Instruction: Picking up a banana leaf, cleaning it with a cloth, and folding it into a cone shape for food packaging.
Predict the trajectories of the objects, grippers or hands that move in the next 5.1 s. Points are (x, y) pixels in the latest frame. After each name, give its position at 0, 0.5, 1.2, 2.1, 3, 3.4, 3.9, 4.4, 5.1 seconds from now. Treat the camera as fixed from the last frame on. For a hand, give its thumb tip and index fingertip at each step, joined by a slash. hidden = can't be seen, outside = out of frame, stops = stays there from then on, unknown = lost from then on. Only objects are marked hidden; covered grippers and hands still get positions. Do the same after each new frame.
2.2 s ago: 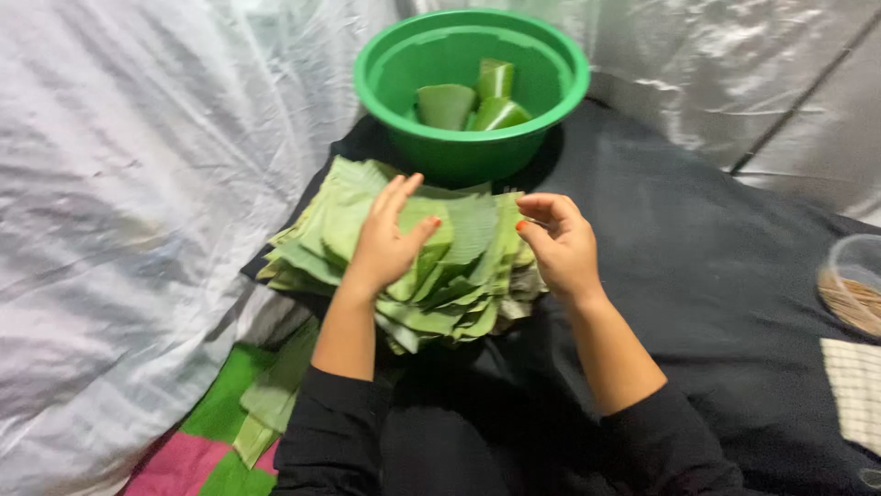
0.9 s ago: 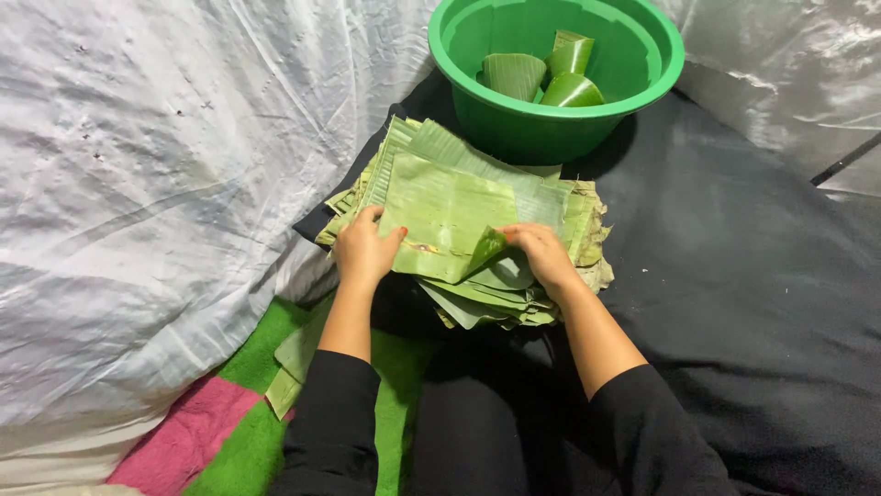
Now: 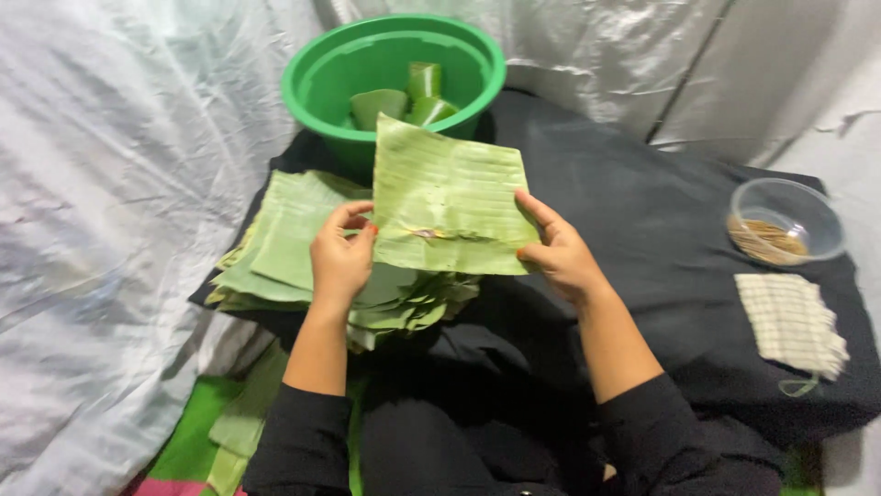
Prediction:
square banana leaf with a brown blemish: (449, 198) (629, 247) (646, 272) stops
white checked cloth: (789, 324) (789, 324) (789, 324) (790, 316) (669, 292) (675, 265) (655, 273) (626, 252) (670, 249)
left hand: (371, 230)/(370, 205) (544, 263)/(558, 243) (574, 290)/(573, 277) (570, 280)/(577, 267) (569, 286)/(571, 280) (571, 288)/(575, 280) (570, 287)/(577, 282) (569, 289)/(579, 268) (566, 286)/(576, 269)
right hand: (520, 258)/(521, 194) (684, 317)/(698, 255) (700, 326)/(701, 289) (786, 322)/(789, 303) (664, 299)/(665, 283) (675, 272)/(675, 256) (640, 286)/(655, 262) (628, 266)/(629, 242) (667, 257)/(674, 234)

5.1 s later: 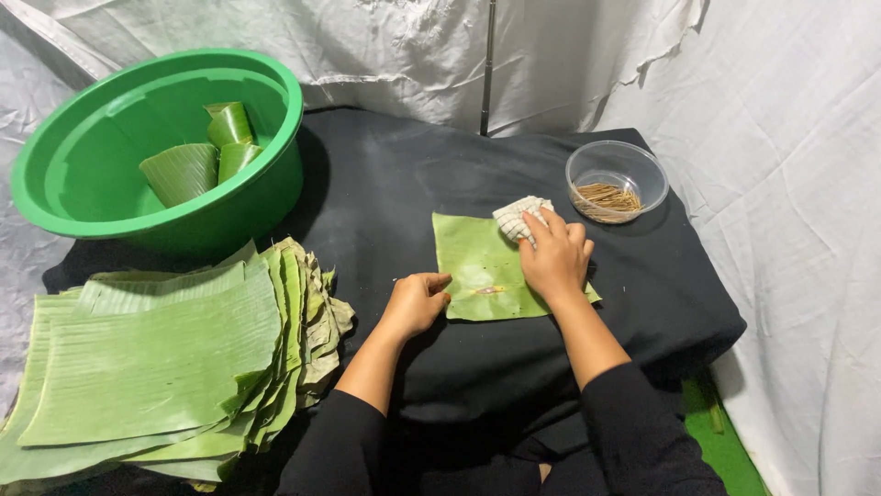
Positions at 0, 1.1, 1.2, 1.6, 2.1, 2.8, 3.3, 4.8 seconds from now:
white checked cloth: (529, 230) (521, 260) (496, 267) (550, 274) (523, 238) (532, 238) (511, 267) (539, 243)
left hand: (444, 301)/(450, 279) (445, 301)/(451, 286) (444, 301)/(451, 290) (443, 301)/(450, 294) stops
right hand: (525, 242)/(525, 218) (520, 282)/(518, 256) (496, 287)/(494, 263) (544, 288)/(548, 263) (518, 251)/(517, 229) (529, 247)/(527, 228) (514, 280)/(506, 258) (537, 255)/(533, 235)

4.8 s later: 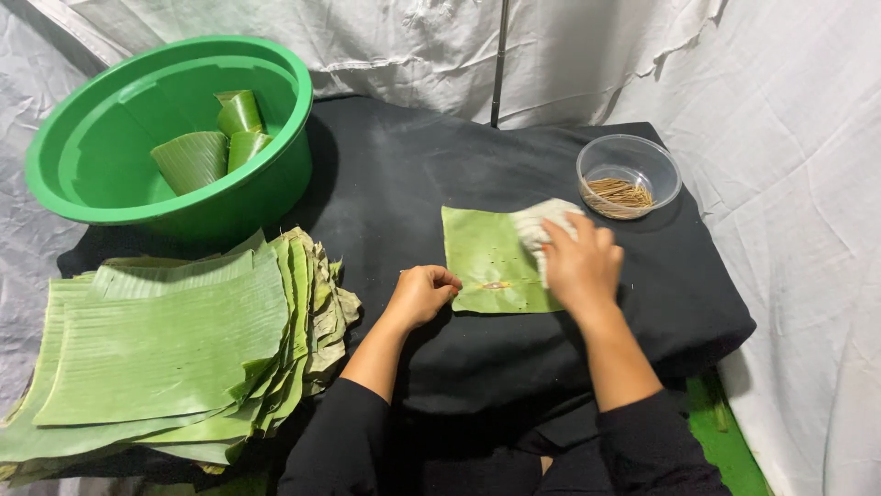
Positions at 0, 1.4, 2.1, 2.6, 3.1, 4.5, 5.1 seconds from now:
white checked cloth: (551, 236) (543, 262) (513, 248) (526, 272) (526, 272) (530, 264) (468, 255)
left hand: (452, 295)/(459, 288) (451, 293)/(455, 287) (450, 293)/(454, 287) (449, 293)/(452, 286) (490, 288)/(489, 276) (566, 285)/(554, 268) (499, 276)/(492, 258)
right hand: (548, 247)/(544, 227) (538, 282)/(540, 258) (508, 269)/(511, 241) (584, 267)/(589, 247) (582, 277)/(574, 255) stops

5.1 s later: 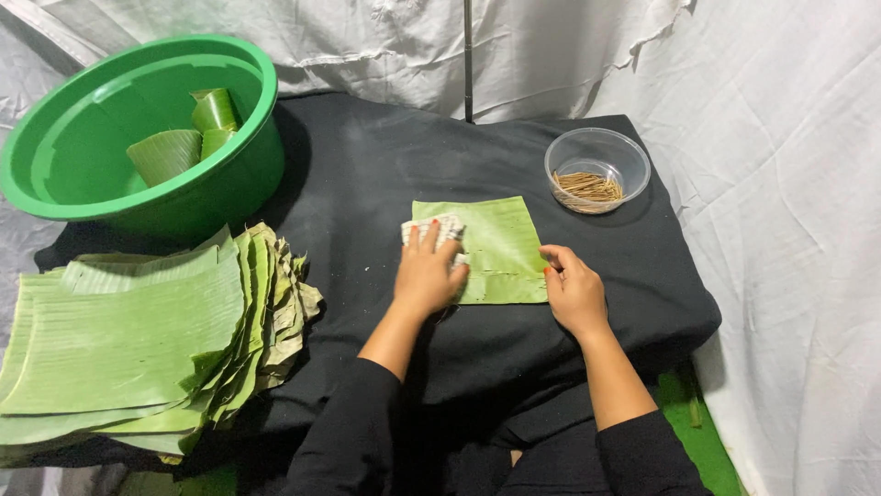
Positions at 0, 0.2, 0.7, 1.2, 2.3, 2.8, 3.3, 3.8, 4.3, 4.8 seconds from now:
white checked cloth: (435, 248) (426, 245) (473, 234) (420, 233) (439, 214) (443, 238) (483, 248) (455, 257) (473, 255) (469, 266)
left hand: (465, 269)/(460, 251) (449, 267)/(450, 242) (513, 258)/(506, 228) (445, 245)/(445, 220) (471, 229)/(472, 211) (484, 258)/(485, 235) (512, 279)/(510, 249) (487, 284)/(483, 257) (493, 280)/(500, 259) (505, 296)/(499, 267)
right hand: (549, 273)/(541, 251) (549, 274)/(542, 252) (552, 274)/(536, 269) stops

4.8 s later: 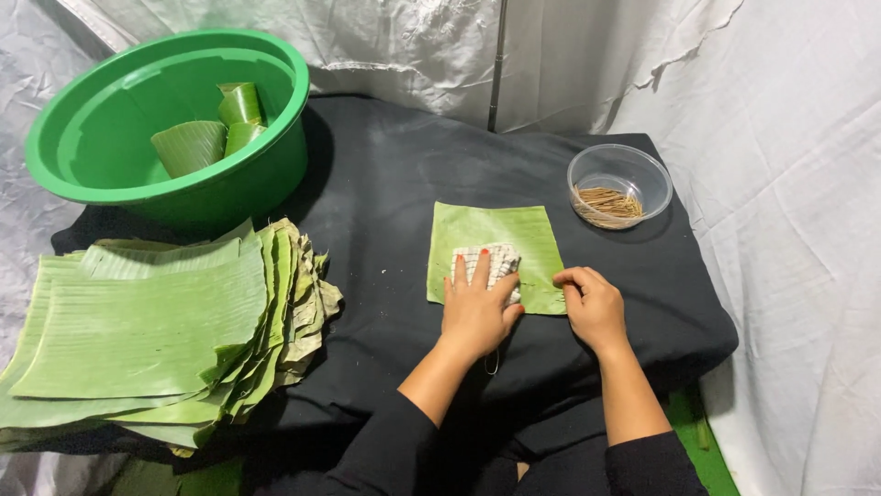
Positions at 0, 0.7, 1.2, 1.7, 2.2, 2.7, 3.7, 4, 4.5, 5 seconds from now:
white checked cloth: (486, 276) (514, 258) (447, 257) (496, 231) (448, 220) (373, 220) (369, 245) stops
left hand: (520, 308)/(515, 278) (537, 290)/(537, 264) (475, 282)/(470, 259) (524, 253)/(518, 228) (473, 242)/(469, 221) (404, 241)/(401, 215) (426, 280)/(425, 278) (419, 265)/(429, 258) (409, 214)/(418, 212) (415, 210)/(419, 210)
right hand: (569, 287)/(553, 283) (572, 287)/(553, 282) (569, 287)/(552, 283) (569, 289)/(550, 284) (566, 288)/(549, 284) (570, 286)/(552, 281) (570, 323)/(557, 285) (568, 289)/(559, 284) (586, 220)/(589, 212) (530, 231)/(558, 194)

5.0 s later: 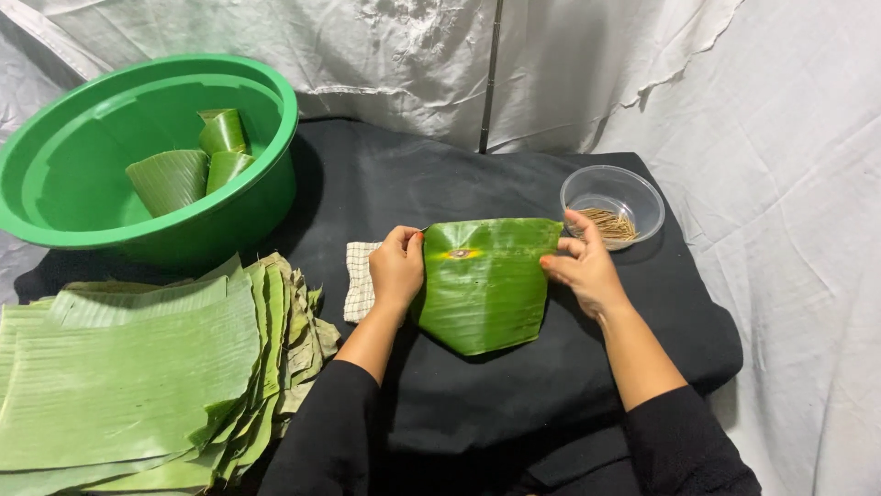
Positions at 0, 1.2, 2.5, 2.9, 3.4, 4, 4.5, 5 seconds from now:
white checked cloth: (366, 278) (385, 258) (492, 263) (460, 283) (487, 266) (438, 265) (486, 257) (451, 254)
left hand: (418, 238)/(421, 237) (403, 269)/(398, 233) (510, 278)/(503, 258) (494, 310)/(477, 280) (514, 287)/(498, 258) (462, 285)/(451, 263) (509, 282)/(499, 254) (467, 271)/(462, 250)
right hand: (540, 257)/(564, 217) (528, 282)/(530, 255) stops

